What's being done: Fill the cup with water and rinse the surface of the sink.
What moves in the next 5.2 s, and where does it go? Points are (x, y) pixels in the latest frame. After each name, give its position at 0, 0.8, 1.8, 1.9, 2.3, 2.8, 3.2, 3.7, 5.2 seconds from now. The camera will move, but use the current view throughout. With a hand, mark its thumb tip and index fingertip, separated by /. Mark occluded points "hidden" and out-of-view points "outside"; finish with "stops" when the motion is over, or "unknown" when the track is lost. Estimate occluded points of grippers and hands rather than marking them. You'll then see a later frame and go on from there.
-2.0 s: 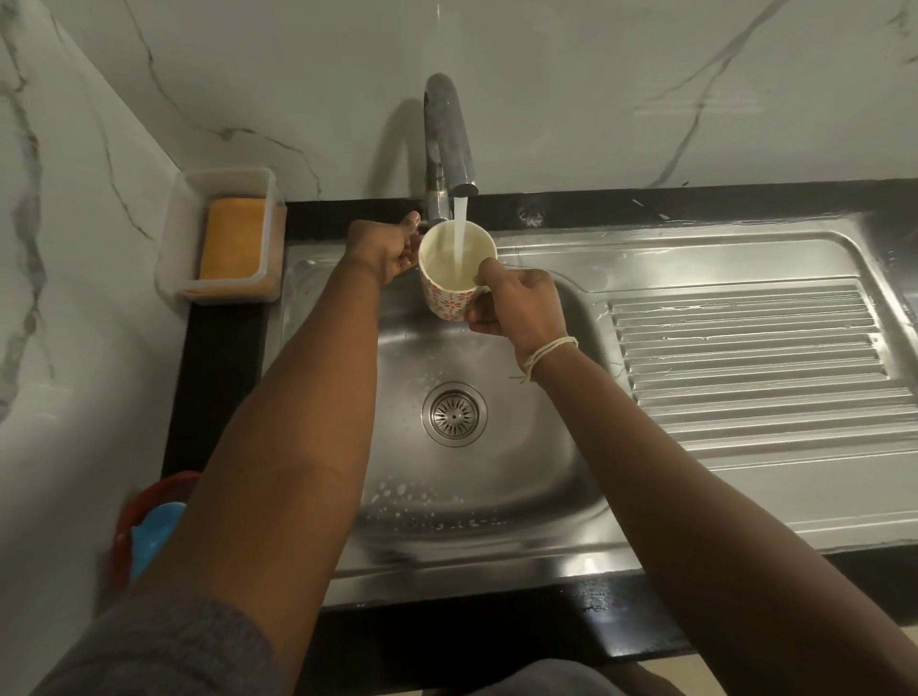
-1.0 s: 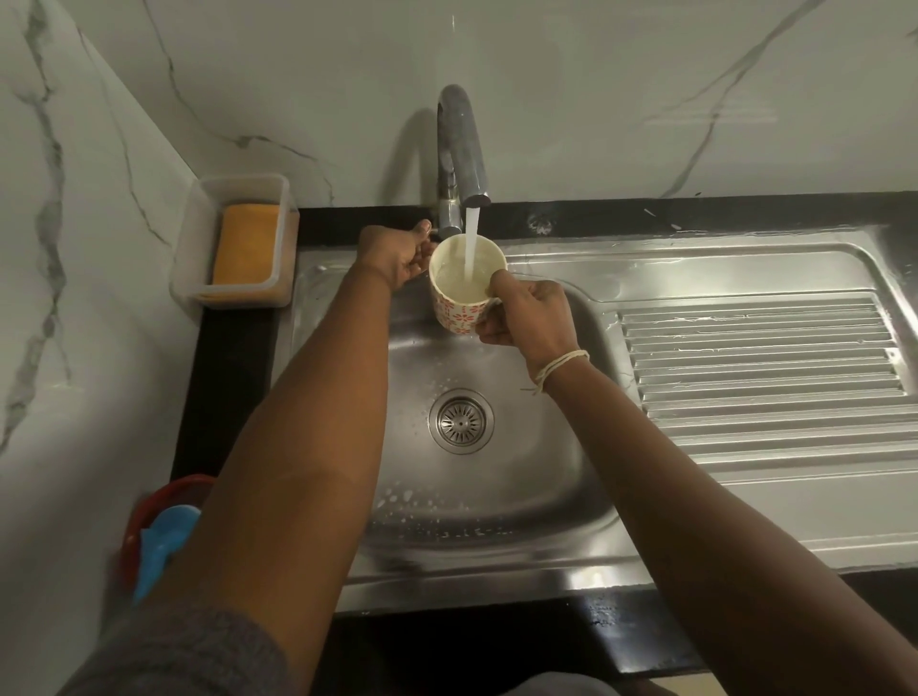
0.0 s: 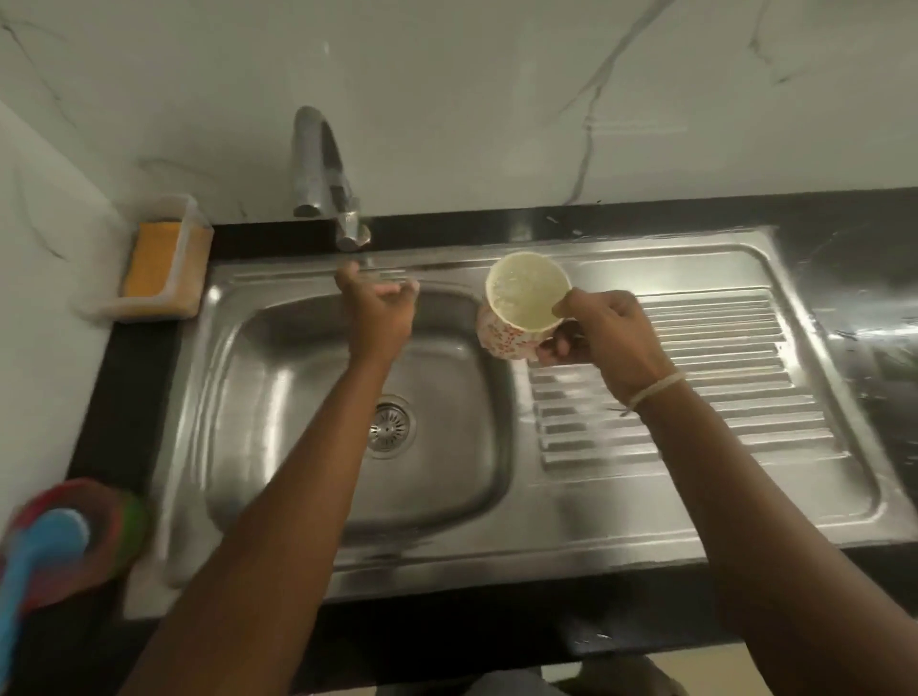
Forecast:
floral ceramic mug: (522, 306) (886, 398) outside outside outside (883, 412) (881, 369) (715, 357) (330, 278)
left hand: (417, 285)/(364, 266) (715, 432)/(687, 401) (788, 479)/(757, 431) (782, 483)/(752, 436) (776, 474)/(753, 436) (747, 443)/(700, 386) (692, 413)/(647, 365) (616, 397)/(557, 335) (329, 235)/(331, 245)
right hand: (555, 309)/(548, 336) (872, 362)/(900, 387) outside (909, 470)/outside outside (850, 391)/(879, 405) (885, 337)/(902, 364) (689, 343)/(708, 343) (350, 273)/(350, 299)

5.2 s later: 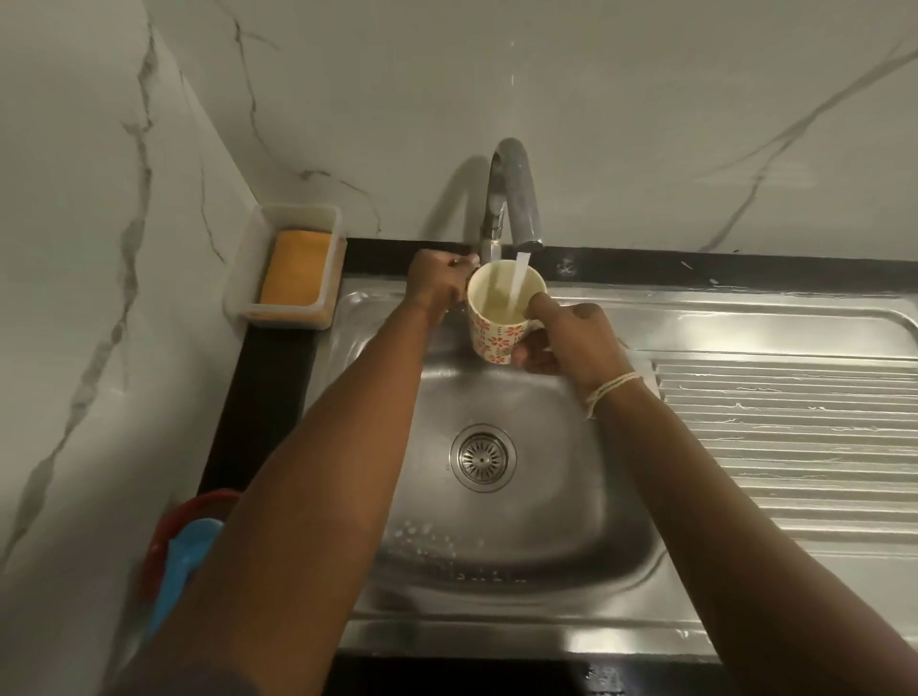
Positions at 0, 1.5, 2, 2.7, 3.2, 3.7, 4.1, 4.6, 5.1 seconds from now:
floral ceramic mug: (503, 310) (517, 311) (521, 315) (512, 319) (510, 331) (651, 347) (590, 335) (488, 348) (380, 359)
left hand: (476, 261)/(472, 271) (477, 266)/(479, 276) (475, 265)/(477, 275) (476, 265)/(474, 276) (490, 252)/(481, 271) (483, 318)/(468, 292) (449, 321)/(440, 288) (368, 353)/(372, 338) (353, 414)/(351, 400)
right hand: (529, 308)/(518, 334) (542, 310)/(531, 331) (545, 316)/(535, 337) (536, 320)/(525, 340) (532, 334)/(521, 352) (662, 321)/(675, 354) (580, 297)/(607, 327) (488, 316)/(499, 336) (374, 348)/(401, 366)

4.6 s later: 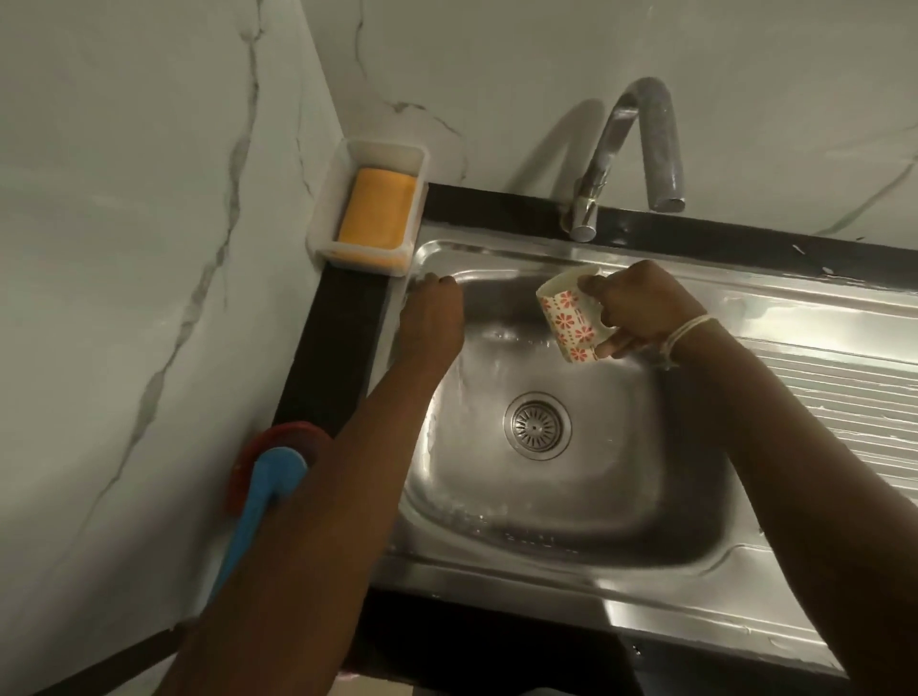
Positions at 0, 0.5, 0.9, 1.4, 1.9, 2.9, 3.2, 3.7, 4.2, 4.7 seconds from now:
floral ceramic mug: (577, 316) (465, 314) (497, 383) (442, 419) (586, 436) (607, 272) (608, 272) (613, 272) (604, 278) (617, 279)
chrome tap handle: (579, 218) (579, 218) (579, 218) (579, 218) (579, 218) (571, 225) (568, 228) stops
left hand: (443, 306)/(448, 291) (425, 366)/(425, 352) (423, 474)/(425, 462) (412, 498)/(399, 475) (504, 520)/(478, 497) (569, 207)/(563, 237) (558, 205)/(548, 244) (547, 213)/(546, 240) stops
right hand: (584, 281)/(590, 304) (461, 301)/(485, 323) (479, 356)/(493, 369) (438, 454)/(453, 452) (583, 457)/(590, 424) (632, 270)/(618, 300) (636, 272)/(620, 305) (640, 273)/(627, 303) (635, 278)/(620, 308) (640, 283)/(635, 308)

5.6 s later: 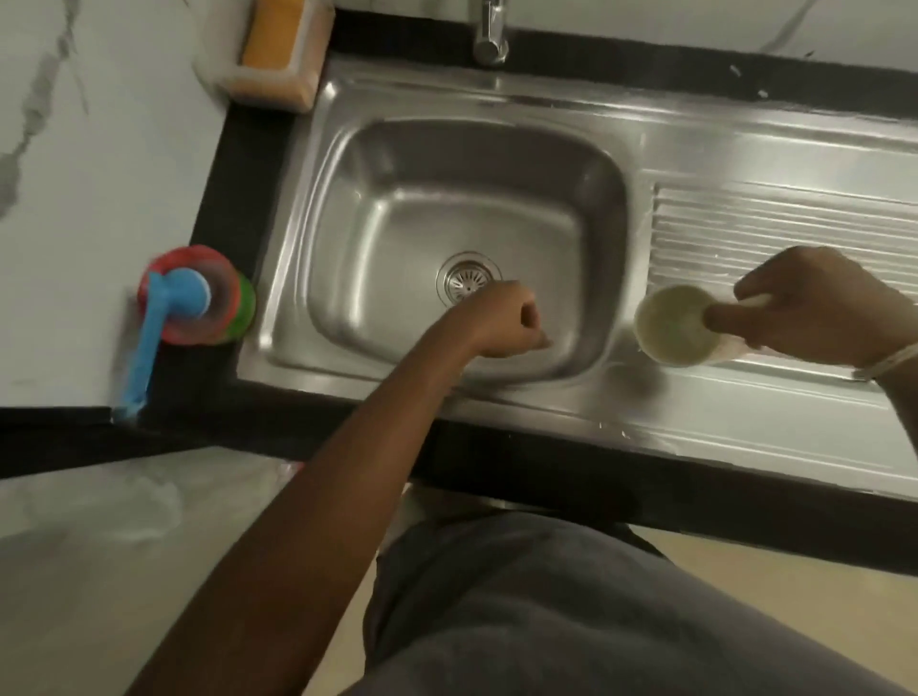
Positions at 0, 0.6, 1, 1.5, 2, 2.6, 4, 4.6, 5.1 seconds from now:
floral ceramic mug: (688, 326) (600, 397) (571, 397) (425, 398) (494, 329) (493, 290) (487, 95) (475, 92) (480, 98)
chrome tap handle: (489, 40) (489, 40) (489, 40) (489, 40) (489, 40) (489, 40) (475, 45) stops
left hand: (549, 340)/(530, 338) (536, 391)/(531, 400) (399, 366)/(372, 369) (370, 361)/(347, 369) (357, 335)/(355, 336) (376, 346)/(361, 341) (465, 48)/(467, 50) (467, 47)/(468, 58) (467, 46)/(468, 60)
right hand: (700, 313)/(759, 337) (582, 381)/(625, 378) (570, 367)/(603, 411) (381, 384)/(426, 365) (451, 297)/(504, 317) (423, 317)/(431, 319) (511, 90)/(498, 126) (498, 90)/(492, 113) (498, 105)/(493, 125)

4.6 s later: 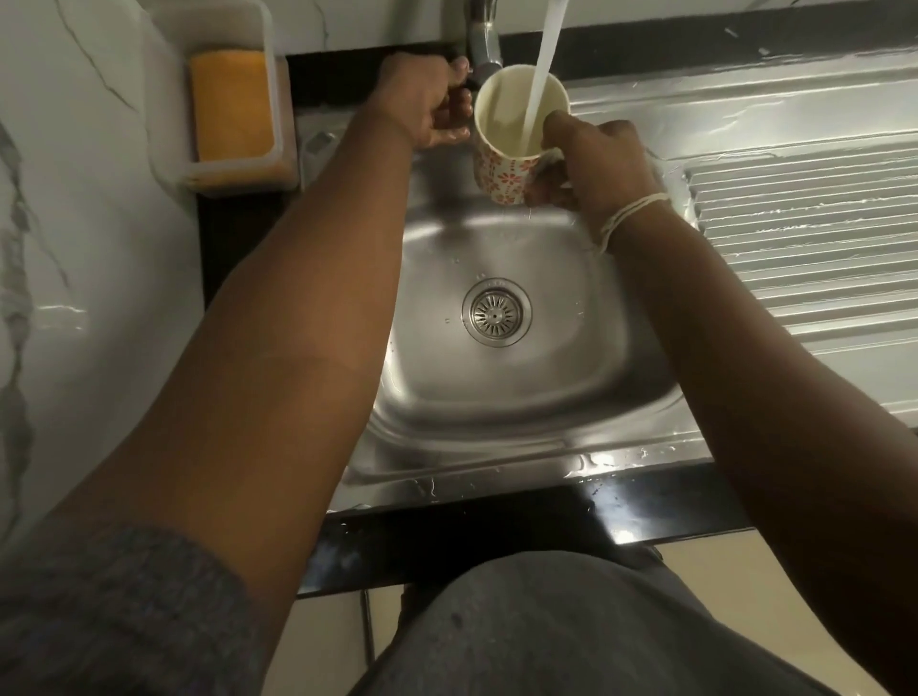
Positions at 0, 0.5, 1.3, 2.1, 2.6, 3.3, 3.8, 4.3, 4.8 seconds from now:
floral ceramic mug: (518, 133) (519, 137) (520, 146) (497, 265) (600, 294) (522, 239) (317, 252) (218, 272) (221, 260)
left hand: (467, 75)/(470, 87) (466, 74)/(468, 88) (478, 38)/(478, 55) (377, 240)/(376, 216) (396, 267)/(401, 250) (446, 313)/(427, 299) (299, 337)/(289, 324) (254, 278)/(173, 293) (246, 274)/(162, 280)
right hand: (546, 127)/(541, 153) (542, 141)/(537, 162) (545, 154)/(534, 167) (473, 255)/(486, 270) (552, 290)/(570, 304) (544, 220)/(557, 249) (330, 254)/(323, 281) (240, 339)/(235, 372) (243, 342)/(224, 368)

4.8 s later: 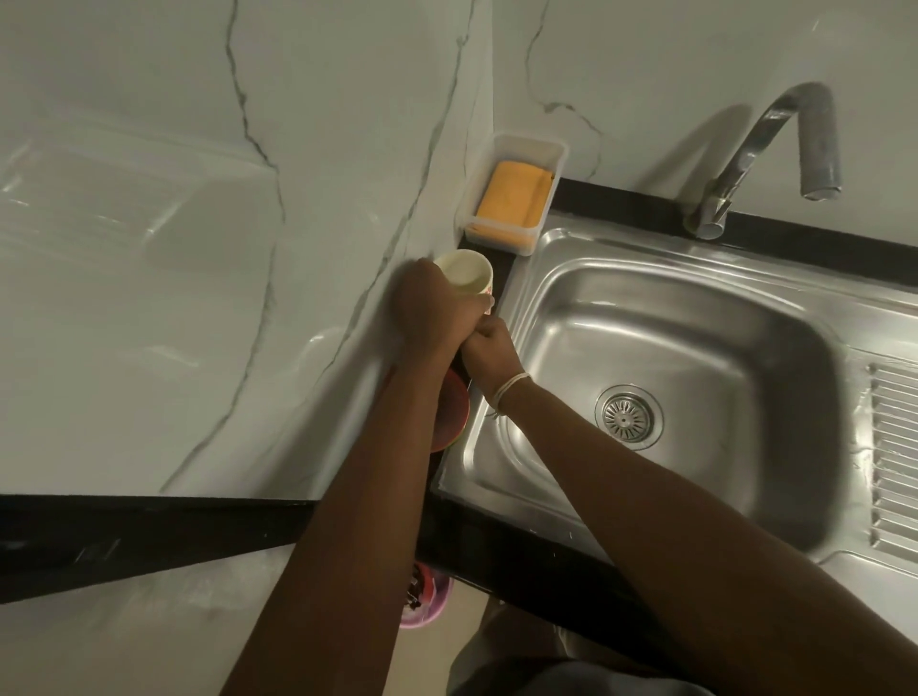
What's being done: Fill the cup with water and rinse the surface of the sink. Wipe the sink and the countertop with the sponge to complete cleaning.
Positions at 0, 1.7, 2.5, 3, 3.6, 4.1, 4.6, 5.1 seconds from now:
floral ceramic mug: (465, 280) (456, 299) stops
orange sponge cloth: (512, 198) (514, 183) (791, 439) outside outside outside outside (844, 547)
left hand: (495, 291)/(441, 274) (584, 340)/(549, 310) (775, 402)/(791, 397) outside outside (874, 500)/(834, 492) (798, 442)/(791, 455) (842, 443)/(809, 445)
right hand: (461, 334)/(441, 345) (503, 154)/(514, 167) (821, 448)/(827, 419) outside outside outside outside (840, 538)/(825, 487)

